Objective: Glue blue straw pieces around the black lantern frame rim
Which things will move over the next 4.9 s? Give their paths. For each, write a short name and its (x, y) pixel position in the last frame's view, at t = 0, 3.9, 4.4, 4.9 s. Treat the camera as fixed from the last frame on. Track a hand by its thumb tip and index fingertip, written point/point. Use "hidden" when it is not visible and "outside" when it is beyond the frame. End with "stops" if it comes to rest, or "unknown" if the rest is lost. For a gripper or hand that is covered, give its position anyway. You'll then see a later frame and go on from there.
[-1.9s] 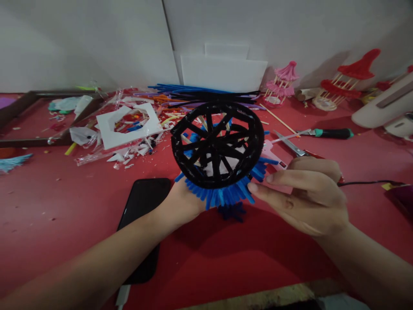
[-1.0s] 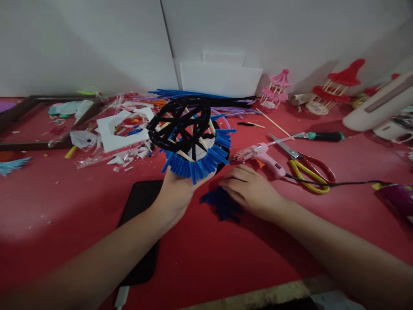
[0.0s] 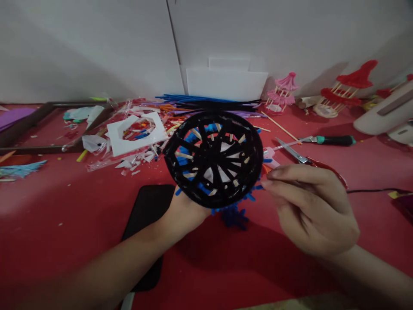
black lantern frame with blue fringe: (215, 160) hidden (226, 161) (245, 159)
short blue straw piece: (259, 187) (248, 188) hidden hidden
right hand: (276, 189)/(262, 187) (264, 202)/(251, 191) (267, 179)/(263, 160) (266, 170)/(264, 177)

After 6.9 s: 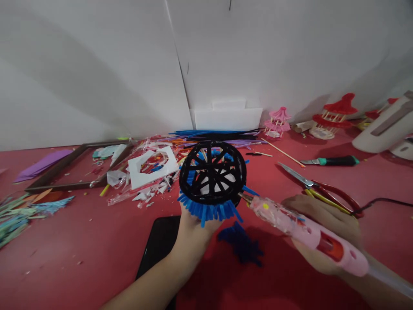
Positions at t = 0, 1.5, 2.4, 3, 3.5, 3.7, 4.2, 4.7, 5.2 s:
black lantern frame with blue fringe: (212, 179) (213, 175) (212, 175) (211, 175) (210, 181) (212, 182) (211, 181) (211, 181) (198, 172)
pink hot glue gun: (303, 232) (305, 230) (302, 228) (301, 226) (308, 254) (306, 252) (303, 250) (301, 251) (296, 179)
left hand: (228, 210)/(217, 193) (226, 208)/(201, 192) (225, 209)/(200, 189) (224, 210)/(201, 191) (221, 219)/(209, 205) (224, 221)/(210, 207) (223, 222)/(210, 202) (222, 221)/(207, 202) (225, 199)/(199, 182)
right hand: (292, 226)/(284, 214) (293, 221)/(291, 219) (293, 216)/(291, 219) (293, 217)/(291, 218) (296, 230)/(283, 223) (295, 229)/(283, 224) (295, 227)/(286, 229) (298, 228)/(290, 234) (285, 191)/(288, 202)

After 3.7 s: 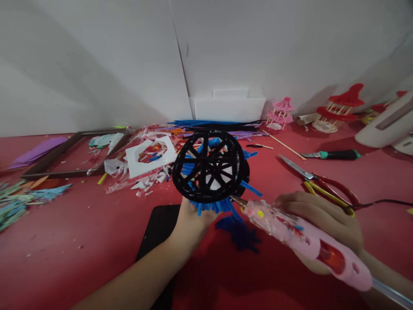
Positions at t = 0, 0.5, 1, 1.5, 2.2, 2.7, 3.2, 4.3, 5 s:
black lantern frame with blue fringe: (210, 172) (209, 172) (209, 171) (196, 162) (202, 164) (209, 165) (209, 168) (231, 175) (230, 176)
pink hot glue gun: (305, 240) (302, 238) (301, 239) (297, 168) (275, 181) stops
short blue straw piece: hidden hidden hidden hidden hidden hidden (235, 215) (265, 195) (266, 194)
left hand: (222, 211)/(208, 197) (220, 212)/(208, 192) (220, 211)/(204, 192) (223, 190)/(197, 173) (228, 194)/(204, 174) (230, 197)/(208, 183) (232, 198)/(215, 181) (237, 206)/(214, 180) (238, 210)/(221, 188)
right hand: (293, 219)/(281, 214) (293, 217)/(284, 218) (296, 217)/(288, 223) (284, 182)/(286, 193) (254, 206)/(256, 206) (248, 220)/(241, 226) (258, 217)/(237, 223) (267, 201)/(263, 202) (266, 200)/(266, 207)

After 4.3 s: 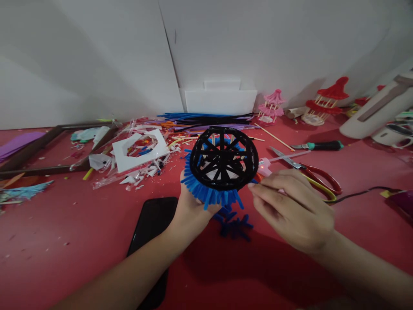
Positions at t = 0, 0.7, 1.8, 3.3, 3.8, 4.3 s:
black lantern frame with blue fringe: (221, 166) (220, 167) (202, 157) (222, 168) (218, 166) (222, 169)
left hand: (227, 196)/(205, 172) (229, 200)/(212, 179) (226, 188)/(207, 177) (230, 200)/(211, 185) stops
right hand: (256, 189)/(251, 189) (255, 188)/(254, 194) (237, 213)/(232, 213) (254, 193)/(250, 198) (252, 198)/(250, 197) (252, 192)/(254, 206)

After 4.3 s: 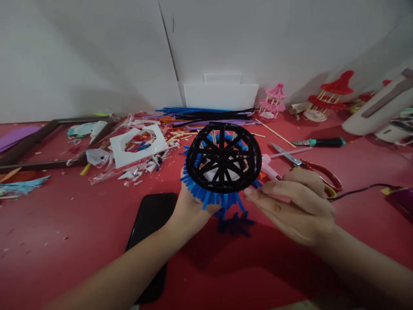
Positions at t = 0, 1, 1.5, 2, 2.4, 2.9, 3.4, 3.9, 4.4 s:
black lantern frame with blue fringe: (221, 164) (199, 150) (210, 159) (223, 165) (218, 161) (223, 165) (222, 165) (223, 166) (219, 162)
short blue straw piece: hidden hidden (241, 202) (241, 197) (240, 193) (241, 196) hidden hidden hidden
left hand: (228, 198)/(213, 183) (222, 181)/(204, 166) (226, 191)/(211, 180) (229, 196)/(212, 173) (230, 199)/(218, 183) (235, 198)/(222, 187) (238, 198)/(223, 183) (239, 201)/(226, 183) (232, 194)/(216, 177)
right hand: (252, 189)/(254, 202) (239, 214)/(234, 218) (250, 208)/(244, 212) (249, 198)/(242, 201) (250, 192)/(252, 200) (249, 195)/(248, 204) (249, 195)/(247, 205) (252, 188)/(250, 191) (263, 185)/(264, 185)

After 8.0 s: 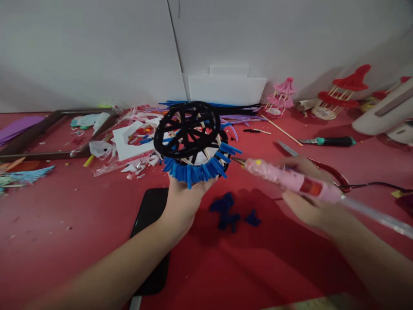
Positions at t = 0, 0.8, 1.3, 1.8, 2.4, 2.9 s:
black lantern frame with blue fringe: (192, 143) (196, 142) (196, 143) (200, 144) (227, 156) (224, 154)
left hand: (220, 173)/(200, 158) (222, 171)/(204, 156) (221, 171)/(208, 160) (225, 176)/(211, 165) (233, 188)/(211, 168) (235, 190)/(214, 169)

